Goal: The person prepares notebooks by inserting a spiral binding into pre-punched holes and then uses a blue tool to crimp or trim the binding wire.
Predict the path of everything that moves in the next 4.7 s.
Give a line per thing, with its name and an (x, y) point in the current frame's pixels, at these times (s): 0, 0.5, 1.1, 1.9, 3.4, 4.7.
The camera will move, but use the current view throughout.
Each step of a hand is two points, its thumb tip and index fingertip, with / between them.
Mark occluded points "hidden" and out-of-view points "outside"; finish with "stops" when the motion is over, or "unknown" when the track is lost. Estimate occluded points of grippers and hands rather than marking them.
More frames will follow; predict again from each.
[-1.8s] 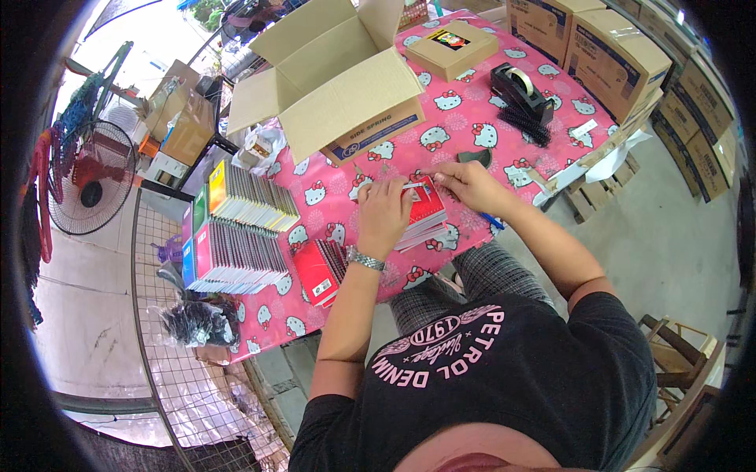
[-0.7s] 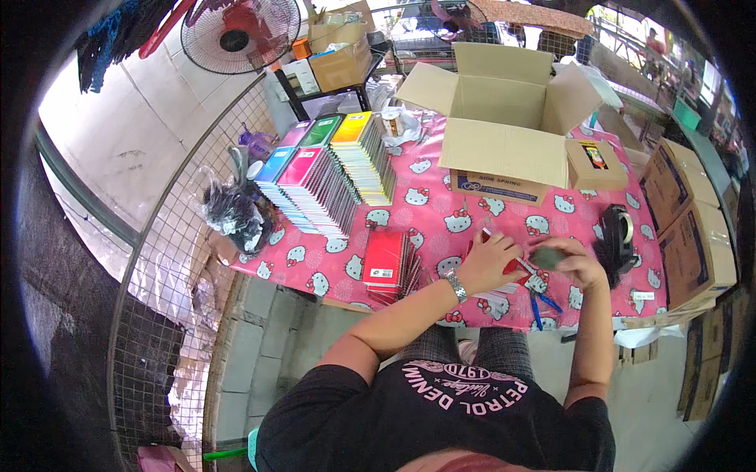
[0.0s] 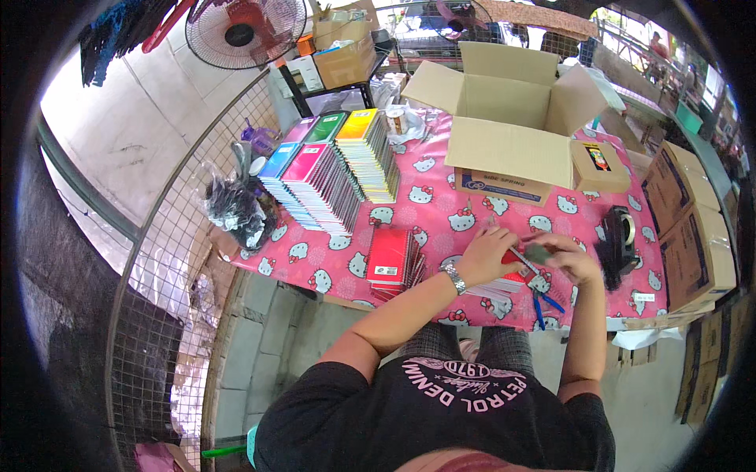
dark green rubber pad: (536, 254) (528, 238) (561, 259) stops
blue-handled pliers: (541, 303) (541, 303) (534, 305) (495, 259) (553, 306) (553, 306)
red notebook: (504, 260) (509, 261) (511, 245) (511, 241) (387, 251) (387, 251)
black spiral coil: (521, 258) (520, 251) (517, 232) (511, 228) hidden hidden
left hand: (520, 267)/(514, 245) (510, 257)/(501, 240) (493, 235)/(492, 232) (479, 240)/(490, 222) (494, 283)/(502, 272) (510, 254)/(507, 245)
right hand: (549, 264)/(534, 245) (538, 253)/(523, 234) (531, 308)/(549, 290) (493, 274)/(506, 250) (602, 272)/(601, 267) (541, 268)/(536, 251)

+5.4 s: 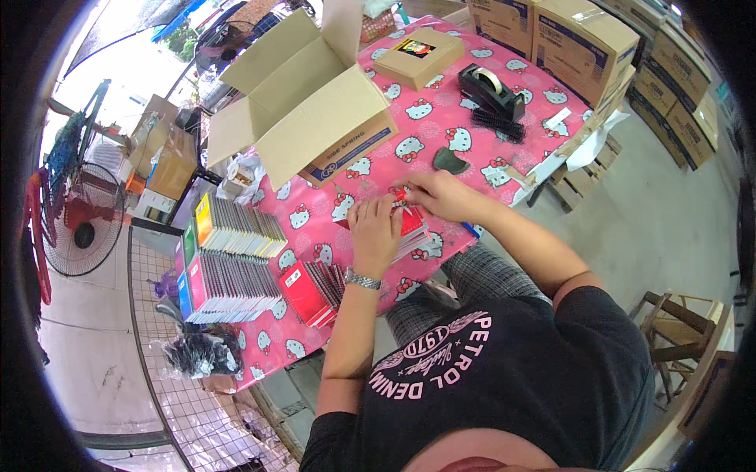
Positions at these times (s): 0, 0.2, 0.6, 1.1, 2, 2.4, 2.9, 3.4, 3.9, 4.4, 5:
dark green rubber pad: (448, 160) (445, 161) (441, 161) (402, 194) (385, 189) (368, 193) (438, 167) stops
blue-handled pliers: (469, 228) (469, 228) (469, 228) (469, 228) (469, 228) (469, 228) (469, 228) (382, 245) (367, 247) (347, 261) (450, 225)
red notebook: (396, 219) (403, 212) (399, 213) (391, 221) (388, 221) (386, 221) (379, 209) (378, 200) (365, 198) (359, 194) (306, 301)
black spiral coil: (403, 198) (409, 194) (404, 202) (394, 208) (382, 211) (377, 207) (371, 191) (370, 192) (362, 192) (355, 193) hidden
left hand: (399, 210)/(391, 198) (411, 206)/(404, 195) (404, 212)/(395, 201) (405, 218)/(385, 209) (385, 216)/(366, 209) (373, 216)/(357, 211) (351, 214)/(351, 212) (358, 218)/(354, 210) (352, 227)/(346, 214) (346, 230)/(341, 218) (296, 266)/(291, 261)
right hand: (407, 195)/(400, 187) (436, 154)/(446, 152) (430, 169)/(435, 155) (418, 195)/(403, 193) (399, 193)/(377, 190) (379, 194)/(360, 194) (448, 204)/(450, 176) (404, 247)/(391, 211) (387, 255)/(375, 227) (384, 252)/(367, 232) (461, 213)/(453, 190)

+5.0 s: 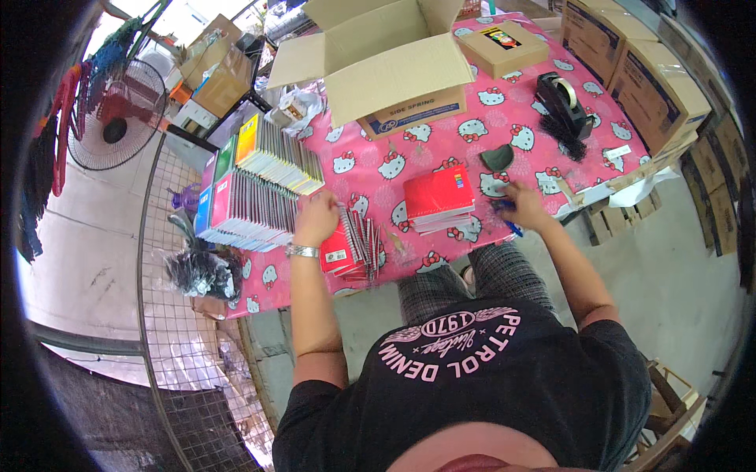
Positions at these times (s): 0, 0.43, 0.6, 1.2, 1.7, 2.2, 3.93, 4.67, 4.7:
dark green rubber pad: (496, 157) (496, 157) (496, 157) (496, 157) (496, 157) (496, 157) (466, 159) (445, 154) (449, 149)
black spiral coil: hidden hidden hidden (511, 147) (462, 172) (460, 174) (452, 177) (448, 172) (447, 172)
left hand: (333, 208)/(329, 201) (451, 216)/(453, 202) (441, 208)/(447, 194) (450, 179)/(444, 168) (448, 179)/(440, 172) (456, 183)/(450, 170) (445, 182)/(433, 170) (438, 179)/(428, 170) (437, 180)/(426, 171)
right hand: (506, 207)/(505, 184) (553, 148)/(556, 140) (560, 142)/(561, 137) (516, 149)/(508, 133) (469, 176)/(464, 168) (465, 179)/(460, 161) (464, 166)/(449, 160) (452, 159)/(435, 153) (456, 153)/(435, 150)

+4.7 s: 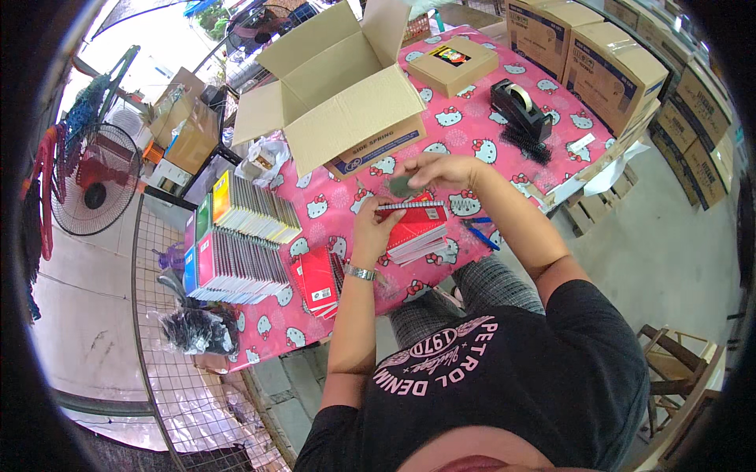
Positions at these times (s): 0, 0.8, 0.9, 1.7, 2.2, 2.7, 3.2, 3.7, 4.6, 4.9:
dark green rubber pad: (403, 185) (451, 190) (465, 182) (465, 182) (465, 182) (465, 182) (465, 182) (465, 182) (434, 181) (436, 194)
blue-handled pliers: (476, 228) (476, 228) (473, 228) (407, 245) (481, 230) stops
red notebook: (412, 219) (404, 210) (406, 202) (398, 205) (313, 278) stops
black spiral coil: (410, 204) (398, 195) (402, 187) (391, 196) hidden hidden hidden hidden hidden hidden
black spiral coil: hidden hidden hidden hidden hidden (512, 140) (433, 193) (427, 199) (416, 212) (424, 208)
left hand: (402, 214)/(390, 207) (385, 209)/(377, 205) (386, 209)/(380, 204) (373, 228)/(369, 218) (305, 301)/(293, 300) (423, 242)/(423, 232) (406, 215)/(408, 202) (419, 207)/(414, 197) (422, 219)/(405, 211) (431, 219)/(411, 207)
right hand: (412, 186)/(392, 186) (456, 204)/(458, 177) (471, 227)/(475, 198) (407, 247)/(400, 234) (492, 193)/(496, 184) (517, 146)/(512, 140) (443, 201)/(434, 190) (440, 208)/(433, 197) (438, 189)/(426, 180) (444, 193)/(422, 189)

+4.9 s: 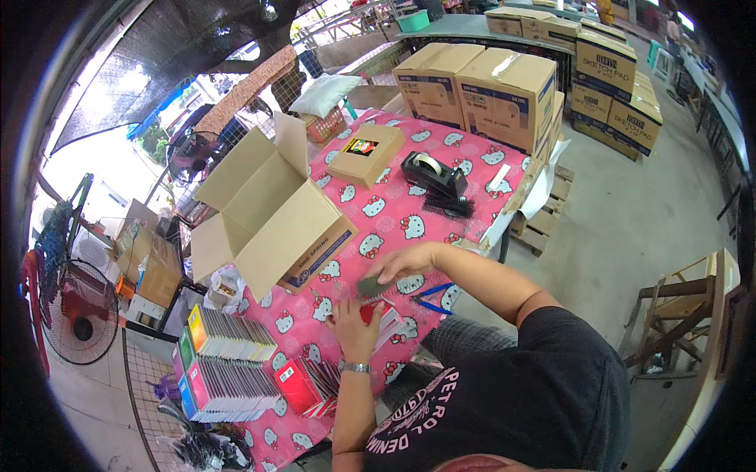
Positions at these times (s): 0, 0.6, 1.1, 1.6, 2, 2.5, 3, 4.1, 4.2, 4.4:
dark green rubber pad: (373, 286) (369, 285) (367, 286) (355, 288) (358, 298) (351, 291) (346, 300) (395, 255) stops
blue-handled pliers: (430, 297) (430, 297) (430, 297) (430, 297) (430, 297) (430, 297) (430, 297) (364, 319) (350, 324) (337, 330)
red notebook: (369, 313) (367, 313) (370, 311) (365, 314) (368, 316) (366, 313) (363, 317) (359, 299) (358, 299) (357, 293)
black spiral coil: (370, 300) (365, 301) (366, 298) (358, 300) (367, 302) (364, 300) (360, 302) (354, 284) stops
left hand: (381, 306)/(360, 301) (377, 305)/(355, 300) (363, 306)/(350, 299) (350, 308)/(339, 304) (355, 310)/(345, 307) (357, 308)/(343, 301) (354, 309)/(340, 303) (344, 307)/(335, 303) (340, 309)/(335, 306) (339, 311)/(337, 307)
right hand: (379, 282)/(361, 284) (374, 281)/(365, 285) (372, 285)/(364, 286) (365, 287)/(359, 287) (369, 294)/(361, 295) (367, 288)/(361, 290) (363, 287)/(359, 288) (386, 319)/(373, 294) (374, 327)/(360, 302) (365, 329)/(350, 306)

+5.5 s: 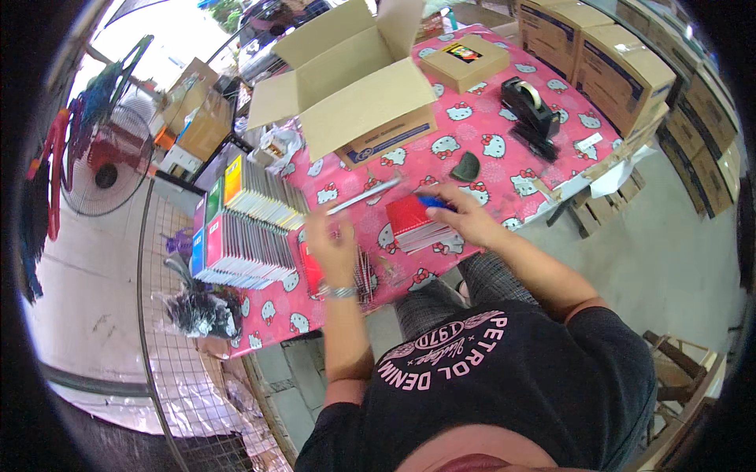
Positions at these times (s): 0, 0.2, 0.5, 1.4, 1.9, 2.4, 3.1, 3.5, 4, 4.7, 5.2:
dark green rubber pad: (465, 166) (465, 166) (465, 166) (465, 166) (465, 166) (465, 166) (443, 179) (440, 180) (424, 184) (463, 173) (468, 171)
blue-handled pliers: (433, 202) (492, 203) (501, 206) (501, 206) (501, 206) (501, 206) (501, 206) (501, 206) (501, 206) (501, 206) (422, 216)
red notebook: (361, 198) (316, 259) (320, 264) stops
red notebook: (411, 214) (411, 214) (411, 214) (422, 212) (422, 214) (417, 216) (416, 218) (417, 218) (414, 217) (415, 200) (414, 191)
black spiral coil: hidden hidden hidden (436, 187) (429, 192) (419, 198) (428, 200) (427, 202) (417, 200) (407, 185) (406, 184)
left hand: (336, 218)/(333, 207) (298, 237)/(295, 230) (371, 225)/(364, 208) (420, 201)/(412, 192) (422, 202)/(415, 196) (425, 207)/(418, 195) (434, 211)/(413, 199) (432, 212)/(412, 199) (412, 209)/(396, 199) (393, 197)/(389, 195) (393, 202)/(389, 193)
right hand: (433, 212)/(424, 190) (481, 215)/(481, 192) (522, 149)/(524, 143) (441, 190)/(437, 182) (436, 191)/(430, 188) (427, 195)/(423, 183) (449, 187)/(428, 185) (443, 190)/(423, 189) (427, 194)/(410, 188) (470, 199)/(476, 172) (432, 236)/(427, 201)

